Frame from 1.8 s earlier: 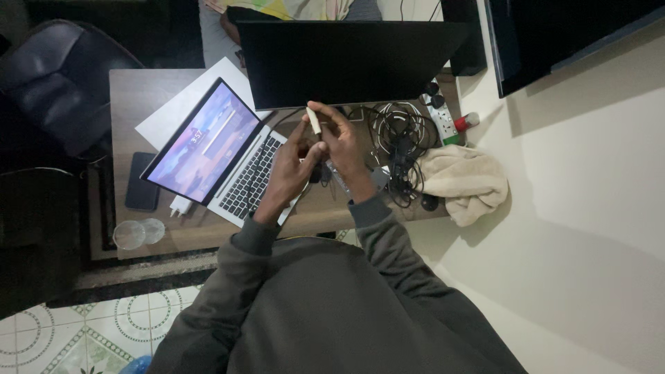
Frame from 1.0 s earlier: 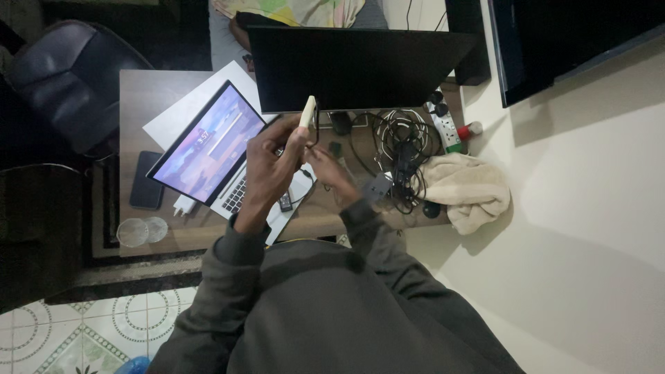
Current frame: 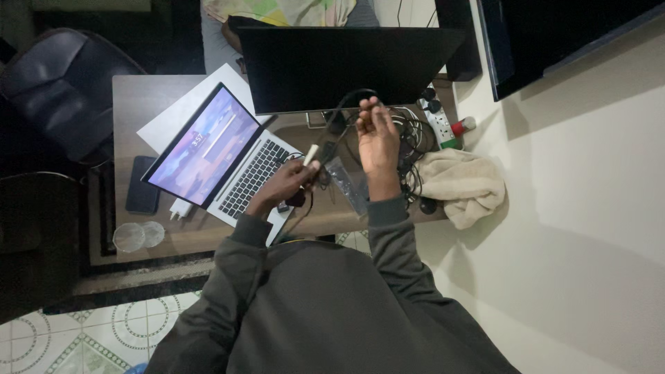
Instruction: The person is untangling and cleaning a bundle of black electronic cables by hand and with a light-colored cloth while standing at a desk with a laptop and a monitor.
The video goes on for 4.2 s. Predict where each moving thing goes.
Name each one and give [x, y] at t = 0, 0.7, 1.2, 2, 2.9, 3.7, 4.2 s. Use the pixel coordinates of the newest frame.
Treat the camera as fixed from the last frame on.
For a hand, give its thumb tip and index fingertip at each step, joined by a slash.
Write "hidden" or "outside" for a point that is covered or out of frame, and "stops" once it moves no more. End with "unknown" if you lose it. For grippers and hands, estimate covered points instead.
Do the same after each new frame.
black power cable with white tag: [332, 127] [312, 104] [316, 97] [295, 111] [351, 117] [372, 147] [404, 151]
cream cloth: [462, 185] [462, 185] [462, 185] [462, 185] [462, 185] [462, 185] [447, 179]
left hand: [314, 167]/[314, 182] [308, 143]/[314, 157] [319, 149]/[319, 166] [296, 128]/[305, 142] [332, 159]/[338, 148] [375, 167]/[368, 168] [409, 181]/[399, 177]
right hand: [380, 107]/[374, 101] [312, 139]/[302, 132] [342, 107]/[333, 112] [316, 174]/[307, 181] [350, 131]/[340, 118] [410, 163]/[409, 156] [440, 180]/[447, 178]

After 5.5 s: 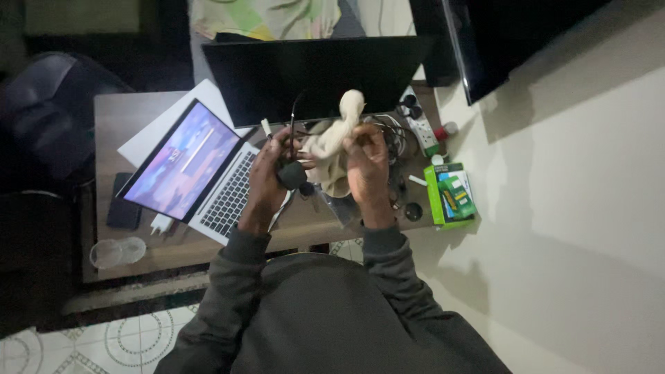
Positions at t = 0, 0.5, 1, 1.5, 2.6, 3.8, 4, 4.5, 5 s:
black power cable with white tag: [289, 140] [241, 139] [224, 133] [210, 142] [274, 143] [228, 135] [226, 142] [217, 137] [233, 135]
cream cloth: [336, 149] [266, 154] [250, 152] [267, 173] [269, 170] [253, 163] [253, 172] [252, 164] [252, 164]
left hand: [274, 144]/[292, 132] [254, 150]/[263, 130] [227, 147]/[253, 145] [205, 141]/[223, 146] [244, 146]/[254, 149] [232, 153]/[245, 149] [220, 155]/[233, 161] [207, 149]/[234, 149] [225, 152]/[249, 154]
right hand: [347, 140]/[353, 131] [273, 172]/[268, 157] [253, 172]/[248, 164] [281, 163]/[280, 151] [257, 170]/[267, 145] [270, 178]/[256, 166] [277, 166]/[272, 148] [258, 192]/[264, 184] [267, 178]/[248, 175]

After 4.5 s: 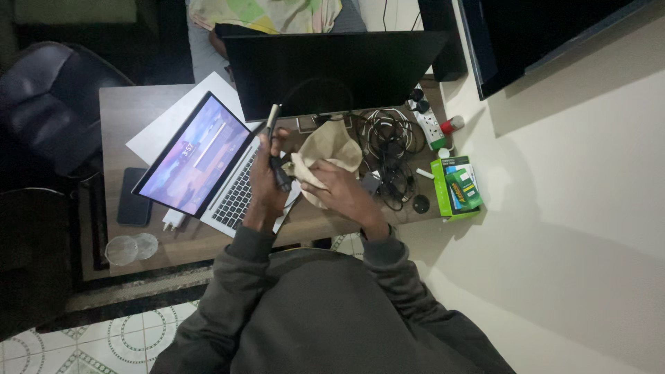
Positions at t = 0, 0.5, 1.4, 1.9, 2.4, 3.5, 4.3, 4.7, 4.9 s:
black power cable with white tag: [272, 127] [286, 127] [262, 131] [286, 135] [314, 144] [289, 131] [323, 150] [322, 152] [330, 156]
cream cloth: [326, 158] [329, 158] [322, 157] [328, 169] [334, 161] [333, 166] [333, 168] [333, 169] [339, 170]
left hand: [261, 137]/[287, 141] [276, 143]/[298, 148] [285, 140]/[297, 140] [303, 155]/[310, 145] [330, 181]/[320, 143] [314, 185]/[292, 127] [309, 154]/[326, 178] [310, 156]/[311, 161] [319, 162]/[322, 167]
right hand: [302, 186]/[305, 179] [310, 173]/[293, 168] [299, 174]/[305, 143] [319, 171]/[318, 163] [326, 153]/[329, 149] [339, 158]/[335, 148] [361, 149]/[336, 135] [343, 159]/[327, 158] [335, 158]/[331, 170]

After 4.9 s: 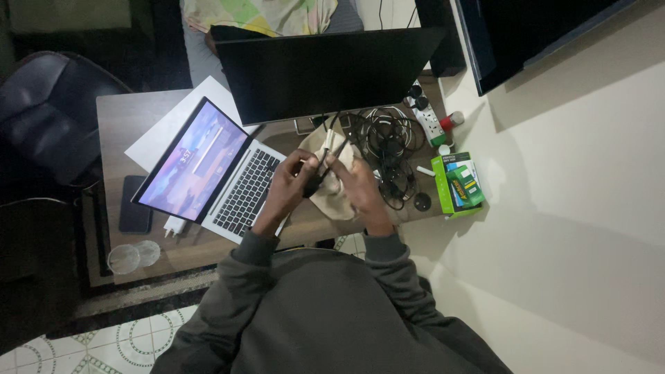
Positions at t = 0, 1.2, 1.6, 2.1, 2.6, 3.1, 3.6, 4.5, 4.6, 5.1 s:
black power cable with white tag: [324, 156] [330, 155] [330, 159] [328, 167] [331, 163] [322, 155] [335, 167] [338, 171] [339, 169] [317, 168]
cream cloth: [335, 169] [329, 171] [331, 164] [329, 167] [334, 151] [327, 159] [334, 150] [327, 155] [326, 156] [330, 164]
left hand: [313, 162]/[317, 167] [318, 176]/[324, 158] [322, 185]/[327, 158] [318, 189]/[320, 186] [323, 187]/[326, 207] [315, 180]/[315, 196] [317, 200]/[323, 179] [296, 165]/[320, 169] [295, 164]/[320, 172] [301, 170]/[317, 176]
right hand: [330, 157]/[327, 170] [336, 162]/[336, 163] [360, 152]/[343, 146] [358, 151]/[343, 143] [359, 151]/[351, 138] [330, 181]/[327, 164] [361, 150]/[352, 139] [317, 190]/[311, 182] [315, 178]/[314, 168] [337, 167]/[336, 165]

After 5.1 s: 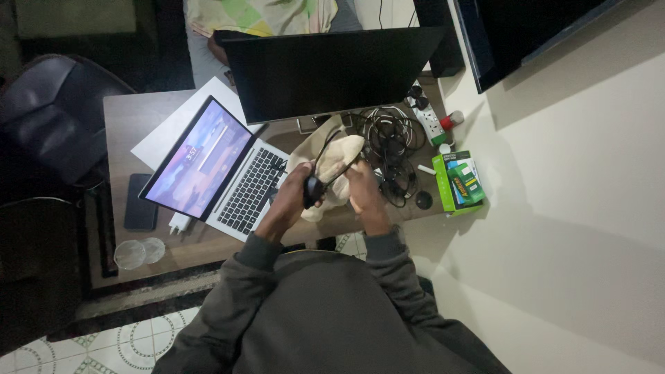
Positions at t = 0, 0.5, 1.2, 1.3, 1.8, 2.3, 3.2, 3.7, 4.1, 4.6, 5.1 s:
black power cable with white tag: [320, 164] [311, 151] [329, 146] [334, 145] [328, 140] [297, 151] [322, 150] [324, 159] [325, 148] [332, 140] [349, 159]
cream cloth: [332, 161] [329, 156] [332, 156] [335, 154] [330, 161] [333, 162] [330, 160] [350, 147] [337, 153] [325, 162] [342, 149]
left hand: [304, 166]/[321, 172] [312, 174]/[319, 159] [328, 182]/[334, 170] [331, 190]/[338, 185] [309, 183]/[308, 178] [301, 144]/[316, 141] [323, 168]/[321, 182] [312, 153]/[321, 161] [326, 165]/[332, 168] [327, 181]/[333, 186] [327, 176]/[328, 191]
right hand: [340, 163]/[338, 162] [348, 158]/[327, 144] [351, 152]/[343, 146] [361, 150]/[348, 146] [342, 165]/[334, 146] [343, 172]/[328, 156] [348, 156]/[339, 141] [376, 142]/[367, 125] [358, 148]/[350, 140] [340, 175]/[333, 159] [389, 130]/[379, 118]

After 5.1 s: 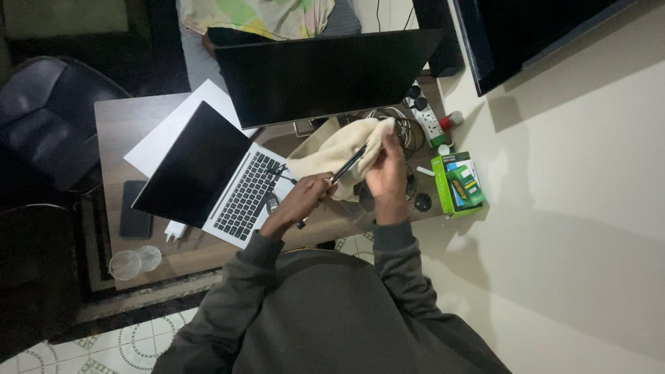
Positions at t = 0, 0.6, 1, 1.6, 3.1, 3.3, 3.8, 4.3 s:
black power cable with white tag: [348, 164] [347, 163] [340, 164] [344, 157] [341, 155] [337, 153] [340, 149] [343, 150]
cream cloth: [341, 154] [345, 146] [337, 152] [339, 148] [349, 151] [343, 155] [349, 149] [322, 147]
left hand: [326, 182]/[327, 196] [335, 172]/[347, 179] [337, 170]/[340, 182] [327, 175]/[327, 194] [313, 165]/[317, 183] [310, 161]/[315, 180] [309, 163]/[321, 177] [323, 164]/[330, 182]
right hand: [387, 134]/[377, 122] [384, 130]/[379, 121] [348, 144]/[348, 137] [385, 116]/[377, 107] [381, 132]/[375, 120] [390, 129]/[373, 122] [387, 131]/[375, 123] [350, 156]/[334, 153]

